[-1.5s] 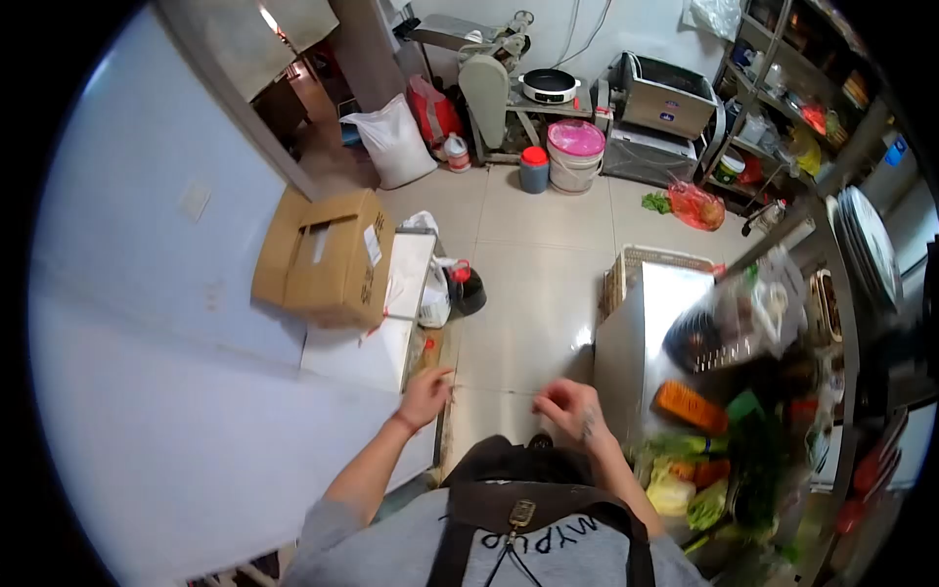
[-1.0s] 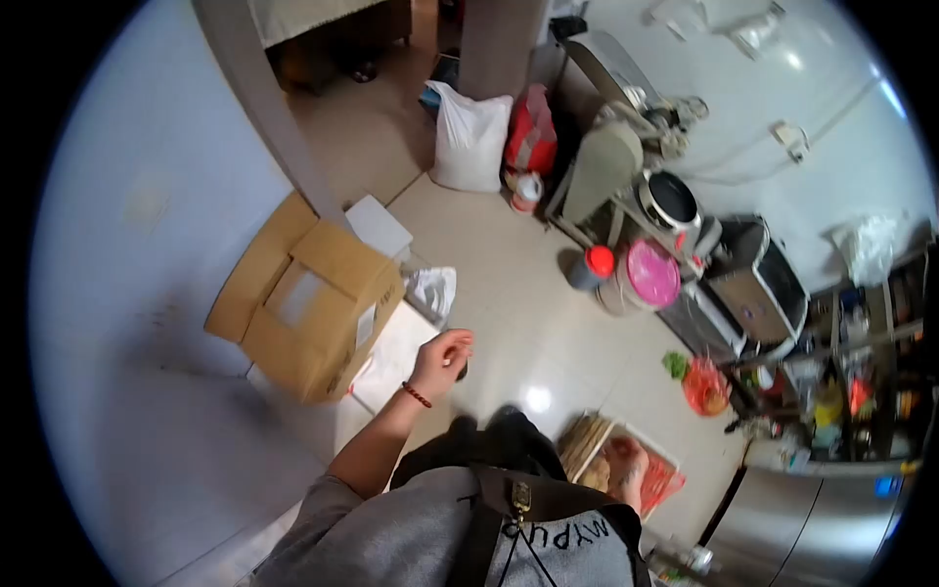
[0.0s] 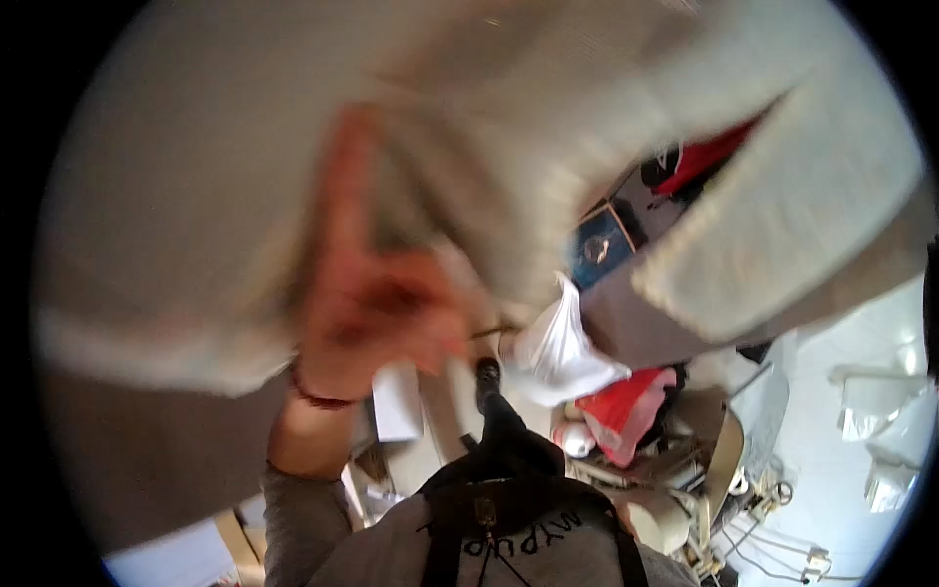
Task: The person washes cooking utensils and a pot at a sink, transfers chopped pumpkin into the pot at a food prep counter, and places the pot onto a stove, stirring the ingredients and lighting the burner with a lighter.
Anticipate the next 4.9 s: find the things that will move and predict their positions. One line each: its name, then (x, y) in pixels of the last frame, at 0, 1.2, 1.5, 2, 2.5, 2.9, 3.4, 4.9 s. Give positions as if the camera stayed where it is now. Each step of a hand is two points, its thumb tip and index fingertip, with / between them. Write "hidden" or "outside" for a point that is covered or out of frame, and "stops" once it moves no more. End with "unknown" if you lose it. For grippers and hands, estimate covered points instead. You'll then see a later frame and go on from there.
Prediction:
pink door curtain: hidden (220, 13) (196, 28) hidden hidden hidden hidden hidden
left hand: (357, 330)/(407, 209) (218, 63)/(219, 61) (185, 53)/(179, 52) (112, 125)/(101, 134) (76, 189)/(72, 195) (71, 208)/(66, 215) (53, 265)/(51, 269) unknown
right hand: (605, 499)/(606, 506) (349, 88)/(349, 88) (283, 99)/(283, 101) (170, 135)/(172, 137) (146, 148)/(146, 149) (127, 174)/(129, 173) (84, 216)/(86, 215) (54, 250)/(53, 253)

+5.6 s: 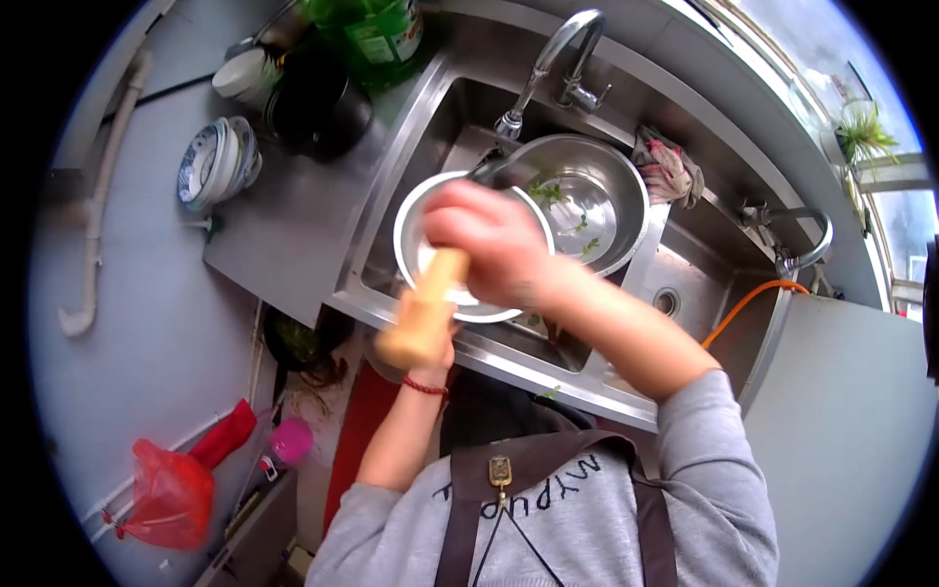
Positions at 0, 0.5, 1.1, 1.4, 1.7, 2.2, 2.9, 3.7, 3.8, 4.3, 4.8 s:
black cooking pot: (318, 109) (318, 109) (318, 109) (318, 109) (318, 109) (318, 109) (312, 107) (349, 163) (403, 190) (564, 217) (563, 208)
steel ladle with wooden handle: (448, 257) (655, 129) (564, 144) (601, 155) (589, 166) (548, 237) (542, 198) (603, 274) (632, 260) (679, 188) (589, 211)
small stainless steel bowl: (472, 247) (453, 200) (531, 193) (539, 192) (546, 196) stops
curved chrome faucet: (555, 51) (555, 51) (548, 54) (598, 69) stops
left hand: (453, 306)/(434, 286) (436, 257)/(419, 244) (512, 238)/(502, 223) (507, 224)/(500, 219) (494, 207)/(478, 194) (531, 178)/(530, 167) (337, 103)/(338, 138) (316, 215)/(317, 218) (350, 233)/(352, 232) (513, 218)/(511, 217) (525, 220)/(518, 211)
right hand: (440, 251)/(434, 240) (605, 114)/(594, 94) (544, 127)/(524, 88) (582, 143)/(567, 128) (611, 149)/(594, 157) (584, 254)/(576, 236) (549, 216)/(546, 215) (602, 280)/(604, 295) (615, 258)/(600, 276) (667, 223)/(666, 210) (592, 253)/(587, 227)

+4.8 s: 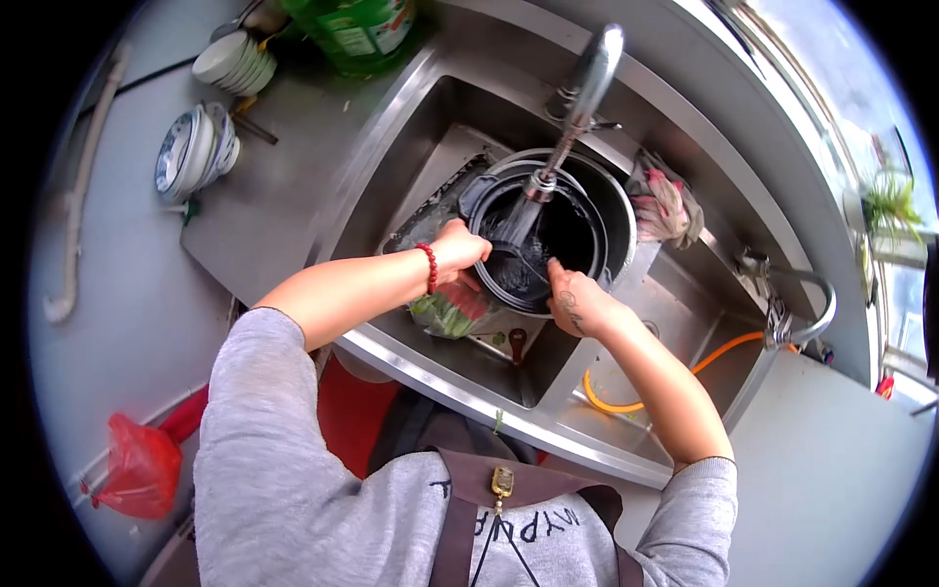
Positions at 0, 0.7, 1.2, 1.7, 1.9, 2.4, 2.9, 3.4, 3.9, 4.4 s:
black cooking pot: (536, 239) (515, 236) (487, 227) (489, 247) (529, 260) (475, 240) (556, 228) (501, 217) (533, 277) (598, 280)
steel ladle with wooden handle: (546, 276) (489, 260) (489, 260) (489, 260) (489, 260) (489, 260) (514, 286) (396, 251) (471, 322) (523, 329)
left hand: (487, 254)/(483, 240) (473, 262)/(474, 252) (437, 234)/(439, 217) (430, 247)/(434, 234) (473, 267)/(474, 268) (422, 228)/(425, 201) (549, 264)/(535, 232) (442, 214)/(439, 165) (518, 299)/(510, 242) (566, 318)/(585, 296)
right hand: (557, 302)/(557, 269) (490, 231)/(467, 207) (534, 253)/(547, 236) (554, 260)/(562, 246) (596, 257)/(608, 246) (532, 249)/(538, 234) (619, 224)/(632, 192) (560, 239)/(590, 210) (596, 288)/(594, 205) (559, 176)/(579, 182)

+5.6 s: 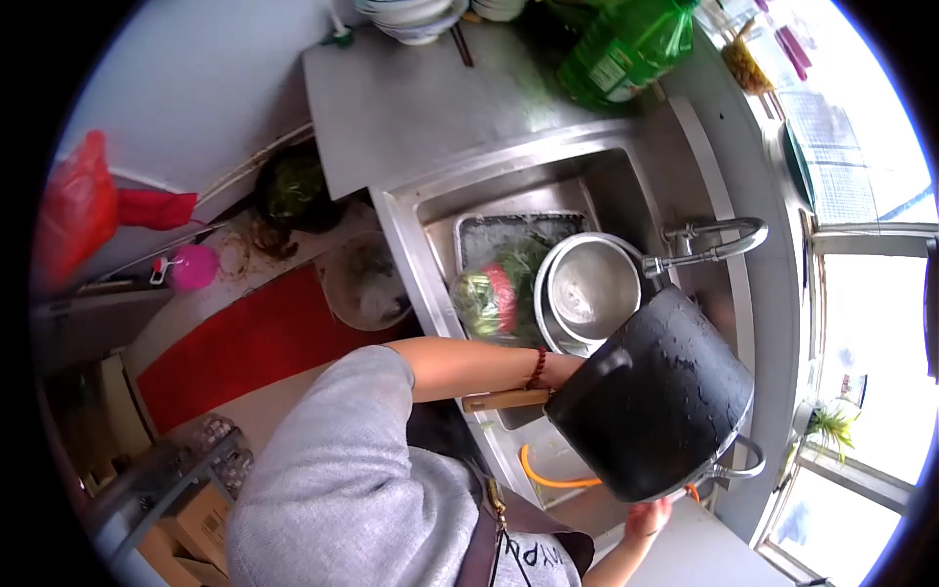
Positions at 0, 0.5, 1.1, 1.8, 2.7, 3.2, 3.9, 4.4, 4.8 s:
black cooking pot: (650, 396) (404, 348) (184, 402) (121, 430) (97, 451) (92, 453) (73, 404) (53, 359) (48, 296)
steel ladle with wooden handle: (521, 398) (353, 397) (174, 430) (111, 436) (107, 463) (100, 463) (74, 419) hidden hidden
left hand: (594, 398)/(622, 359) (358, 368)/(332, 304) (157, 439)/(142, 420) (100, 451)/(92, 454) (94, 463)/(97, 463) (90, 459)/(92, 459) (69, 415)/(71, 415) unknown
right hand: (655, 485)/(661, 472) (371, 413)/(386, 345) (171, 389)/(173, 372) (99, 413)/(100, 406) unknown

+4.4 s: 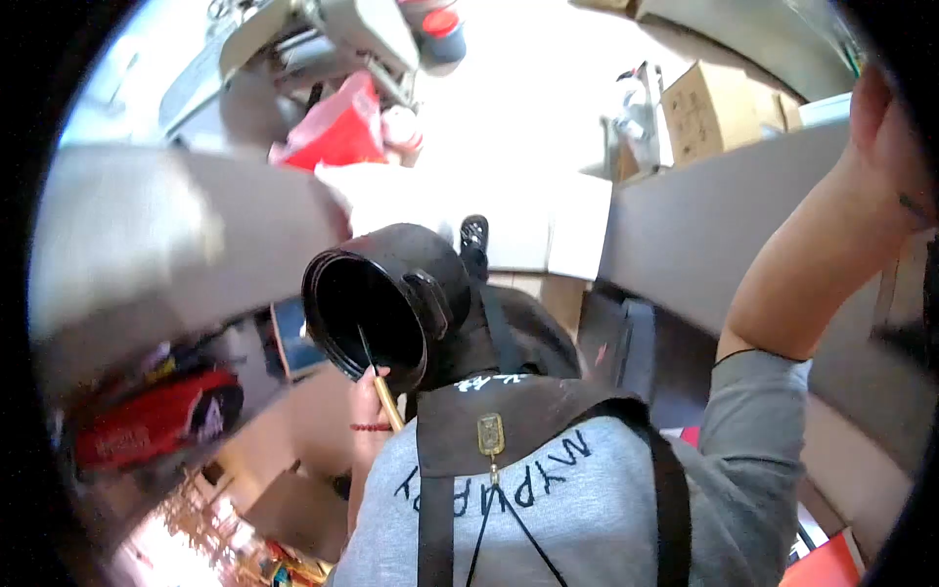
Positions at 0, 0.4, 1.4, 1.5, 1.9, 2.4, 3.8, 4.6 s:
black cooking pot: (386, 305) (439, 18) outside outside (796, 6) (818, 23) (825, 23) (825, 23)
steel ladle with wooden handle: (374, 373) (399, 46) outside outside outside (811, 16) hidden hidden
left hand: (384, 368)/(385, 372) (399, 40)/(402, 41) outside outside outside (810, 14)/(809, 14) unknown

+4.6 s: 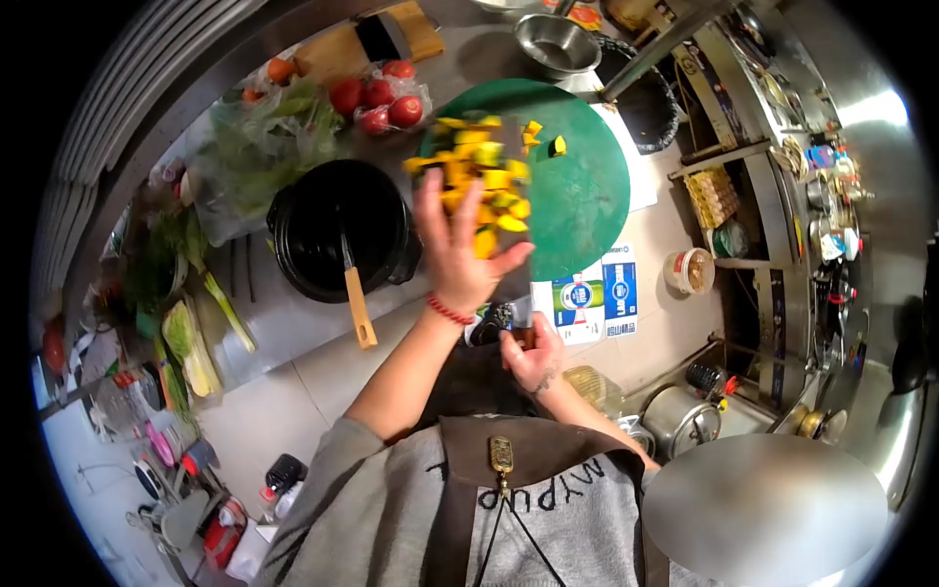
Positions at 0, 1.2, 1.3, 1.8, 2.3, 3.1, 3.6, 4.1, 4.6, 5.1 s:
black cooking pot: (342, 230) (342, 230) (342, 230) (342, 230) (342, 230) (342, 230) (354, 225) (431, 291) (616, 258) (737, 209)
steel cleaver: (502, 213) (536, 158) (531, 160) (416, 206) (535, 154) (524, 144) stops
pile of chopped pumpkin: (477, 179) (342, 239) stops
pumpkin chunk: hidden hidden hidden hidden hidden (302, 237) (302, 237) (280, 240) hidden hidden
left hand: (531, 246)/(478, 184) (545, 139)/(522, 113) (540, 139)/(515, 116) (333, 185)/(307, 177) (277, 156)/(273, 156) (239, 310)/(236, 300) (260, 262)/(246, 251) (292, 242)/(283, 232) (622, 262)/(620, 161) (722, 207)/(718, 189)
right hand: (503, 334)/(515, 330) (576, 233)/(580, 230) (571, 240)/(575, 237) (519, 288)/(522, 279) (556, 226)/(563, 233) (399, 228)/(417, 205) (401, 225)/(413, 227) (488, 304)/(491, 291) (679, 300)/(668, 288) (779, 236)/(777, 226)

